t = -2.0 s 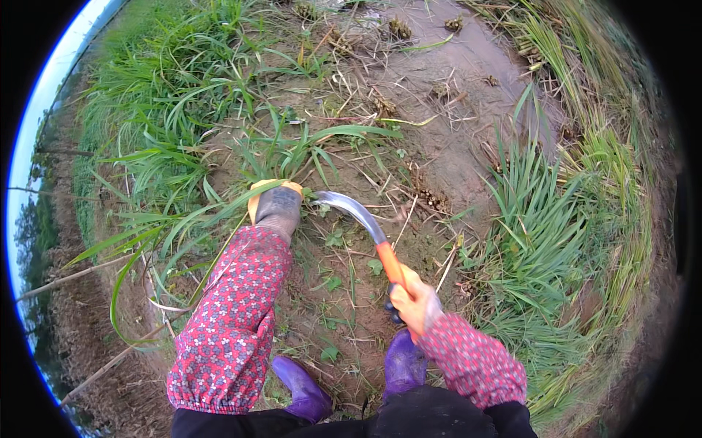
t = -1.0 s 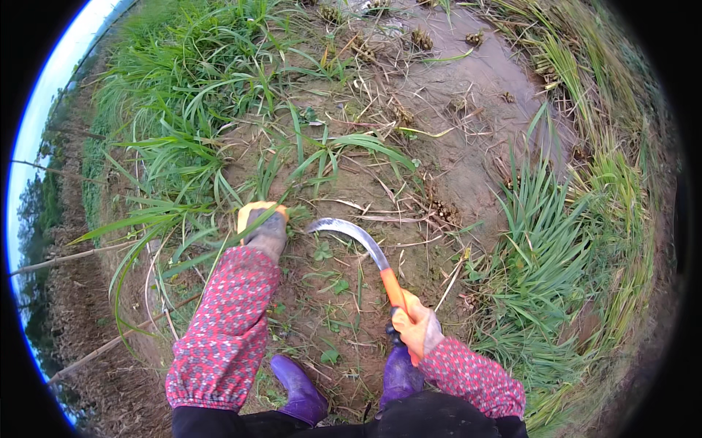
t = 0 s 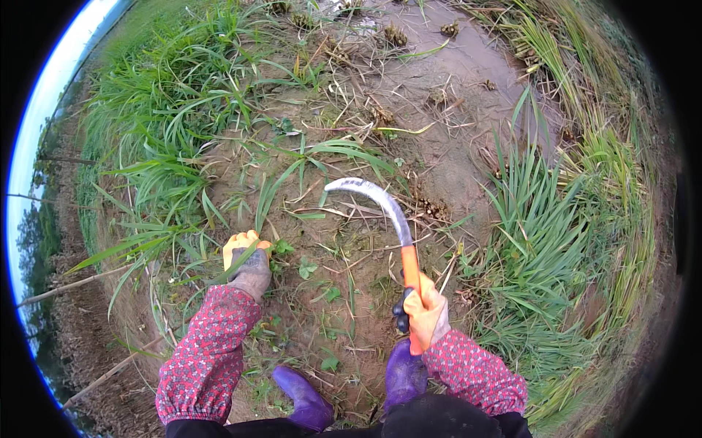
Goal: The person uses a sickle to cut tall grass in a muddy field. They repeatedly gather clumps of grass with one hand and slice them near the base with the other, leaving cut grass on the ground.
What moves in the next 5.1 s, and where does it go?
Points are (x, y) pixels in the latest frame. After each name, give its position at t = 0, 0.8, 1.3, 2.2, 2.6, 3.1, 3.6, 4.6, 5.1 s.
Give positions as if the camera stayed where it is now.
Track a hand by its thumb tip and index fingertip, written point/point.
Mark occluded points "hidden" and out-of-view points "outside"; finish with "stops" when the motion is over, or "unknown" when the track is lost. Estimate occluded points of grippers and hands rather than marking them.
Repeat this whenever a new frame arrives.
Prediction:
sickle with orange handle: (408, 247) (396, 277) (393, 265) (392, 221) (369, 203) (363, 170) (375, 255) (336, 215) (269, 175)
small handful of grass: (267, 232) (312, 157) (306, 161) (186, 341) hidden hidden hidden hidden hidden
small tuft of grass and weeds: hidden hidden hidden hidden hidden (304, 162) (297, 269) (242, 203) (236, 183)
left hand: (264, 243)/(262, 241) (301, 165)/(301, 169) (302, 171)/(298, 172) (184, 359)/(175, 355) (232, 319)/(226, 312) (283, 161)/(281, 171) (292, 274)/(285, 276) (234, 206)/(240, 206) (229, 193)/(229, 193)
right hand: (406, 294)/(408, 274) (404, 319)/(406, 296) (406, 305)/(407, 280) (394, 265)/(394, 249) (382, 249)/(380, 227) (373, 218)/(373, 199) (375, 308)/(385, 283) (356, 256)/(354, 234) (287, 200)/(285, 187)

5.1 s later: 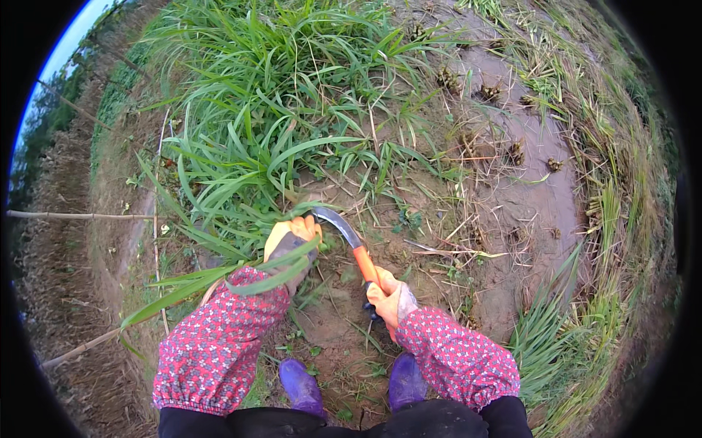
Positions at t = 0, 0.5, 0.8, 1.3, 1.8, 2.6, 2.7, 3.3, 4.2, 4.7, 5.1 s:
sickle with orange handle: (359, 247) (390, 280) (406, 278) (367, 286) (405, 300) (310, 281) (331, 330) (299, 271) (274, 243) (289, 273) (274, 200)
small tuft of grass and weeds: (315, 232) (313, 290) hidden hidden hidden hidden hidden hidden hidden hidden hidden
bundle of long grass and weeds: hidden hidden hidden (322, 315) (284, 346) (233, 242) (224, 255) (227, 236) (233, 239) (229, 246) (222, 254)
left hand: (304, 241)/(302, 239) (309, 287)/(309, 287) (235, 387)/(234, 387) (295, 301)/(291, 299) (268, 325)/(264, 327) (261, 260)/(261, 258) (252, 276)/(252, 274) (262, 247)/(265, 240) (263, 226)/(266, 213) (257, 254)/(259, 252) (259, 260)/(256, 245)
right hand: (371, 285)/(370, 267) (400, 318)/(400, 298) (415, 318)/(415, 301) (379, 326)/(377, 306) (422, 346)/(421, 326) (322, 322)/(332, 300) (333, 365)/(343, 343) (305, 321)/(319, 292) (284, 291)/(299, 266) (303, 332)/(318, 304) (292, 251)/(302, 225)

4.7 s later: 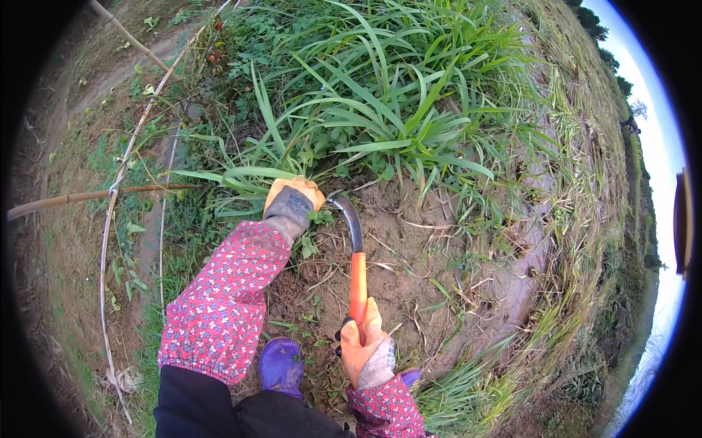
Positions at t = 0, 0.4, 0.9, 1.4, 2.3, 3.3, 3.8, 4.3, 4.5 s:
sickle with orange handle: (359, 254) (383, 172) (373, 183) (366, 164) (391, 226) (326, 261) (393, 271) (441, 275) (428, 245)
bundle of long grass and weeds: (274, 172) (264, 177) (284, 164) (262, 201) (268, 199) (249, 219) (164, 320) (229, 203) (330, 170)
left hand: (304, 203)/(308, 201) (306, 211)/(317, 194) (341, 157)/(331, 160) (285, 239)/(288, 216) (283, 224)/(285, 219) (273, 249)/(279, 233) (165, 355)/(164, 352) (249, 237)/(253, 228) (367, 226)/(371, 222)
right hand: (349, 325)/(373, 299) (372, 233)/(395, 215) (371, 240)/(386, 221) (360, 224)/(377, 208) (382, 305)/(406, 273) (334, 328)/(347, 307) (380, 345)/(400, 319) (407, 325)/(417, 310) (400, 298)/(406, 284)

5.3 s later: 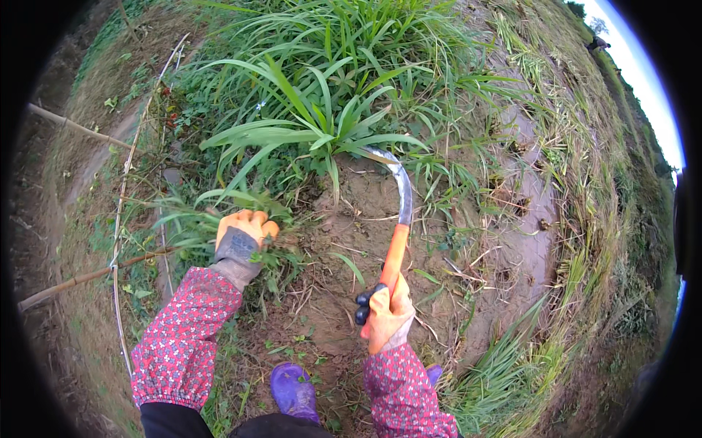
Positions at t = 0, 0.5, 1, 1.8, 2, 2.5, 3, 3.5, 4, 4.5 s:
sickle with orange handle: (403, 226) (353, 190) (403, 175) (369, 173) (352, 177) (380, 232) (344, 176) (324, 187) (356, 220) (499, 267)
bundle of long grass and weeds: (236, 214) (261, 156) (247, 193) (265, 162) (254, 161) (250, 183) (180, 284) (236, 200) (228, 282) (240, 267)
left hand: (268, 234)/(275, 228) (313, 161)/(311, 159) (276, 206)/(281, 195) (310, 149)/(312, 146) (304, 157)/(304, 155) (279, 214)/(278, 201) (209, 281)/(203, 268) (293, 203)/(300, 184) (270, 273)/(272, 278) (295, 274)/(294, 277)
right hand: (379, 288)/(389, 270) (357, 257)/(374, 236) (388, 250)/(409, 226) (370, 246)/(385, 222) (361, 240)/(376, 219) (383, 308)/(399, 280) (353, 244)/(369, 221) (341, 239)/(352, 229) (372, 286)/(384, 257) (498, 350)/(506, 324)

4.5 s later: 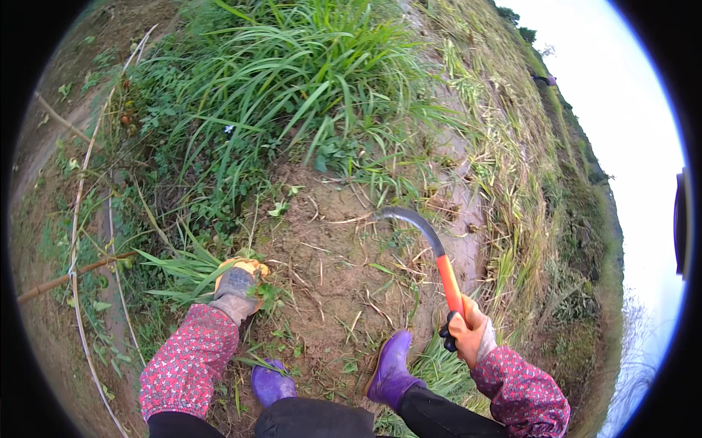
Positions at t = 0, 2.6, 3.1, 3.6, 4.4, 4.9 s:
sickle with orange handle: (442, 257) (432, 223) (412, 244) (402, 221) (399, 229) (410, 246)
bundle of long grass and weeds: (208, 272) (370, 185) (349, 166) (334, 159) (319, 163) (295, 227)
left hand: (263, 276)/(259, 280) (395, 223)/(396, 221) (382, 208)/(380, 210) (371, 174)/(364, 176) (357, 185)/(350, 188) (335, 245)/(335, 249)
right hand: (451, 320)/(453, 301) (427, 256)/(424, 249) (414, 277)/(412, 267) (409, 260)/(411, 244) (408, 266)/(408, 251) (414, 287)/(413, 272)

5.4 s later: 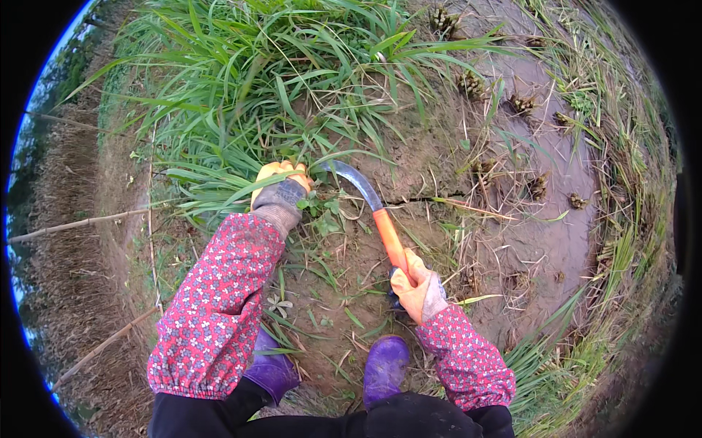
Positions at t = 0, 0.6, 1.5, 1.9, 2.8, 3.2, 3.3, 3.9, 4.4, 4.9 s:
sickle with orange handle: (380, 211) (382, 208) (386, 165) (381, 182) (421, 193) (437, 189) (414, 134) (414, 185) (404, 237) (337, 142)
bundle of long grass and weeds: (241, 188) (239, 254) (249, 155) (247, 148) (284, 130) (249, 158) (252, 135) (276, 125) (177, 258) (238, 154)
left hand: (300, 180)/(300, 174) (286, 269)/(290, 247) (314, 168)/(308, 165) (302, 146)/(301, 146) (333, 125)/(337, 126) (309, 168)/(306, 172) (322, 136)/(320, 139) (334, 116)/(330, 121) (214, 278)/(213, 273) (265, 126)/(275, 123)
right hand: (394, 272)/(404, 248) (398, 278)/(407, 251) (386, 233)/(397, 212) (393, 248)/(404, 225) (416, 260)/(431, 238) (423, 254)/(433, 233) (411, 200)/(422, 182) (407, 248)/(425, 225) (402, 300)/(407, 279) (353, 200)/(359, 181)

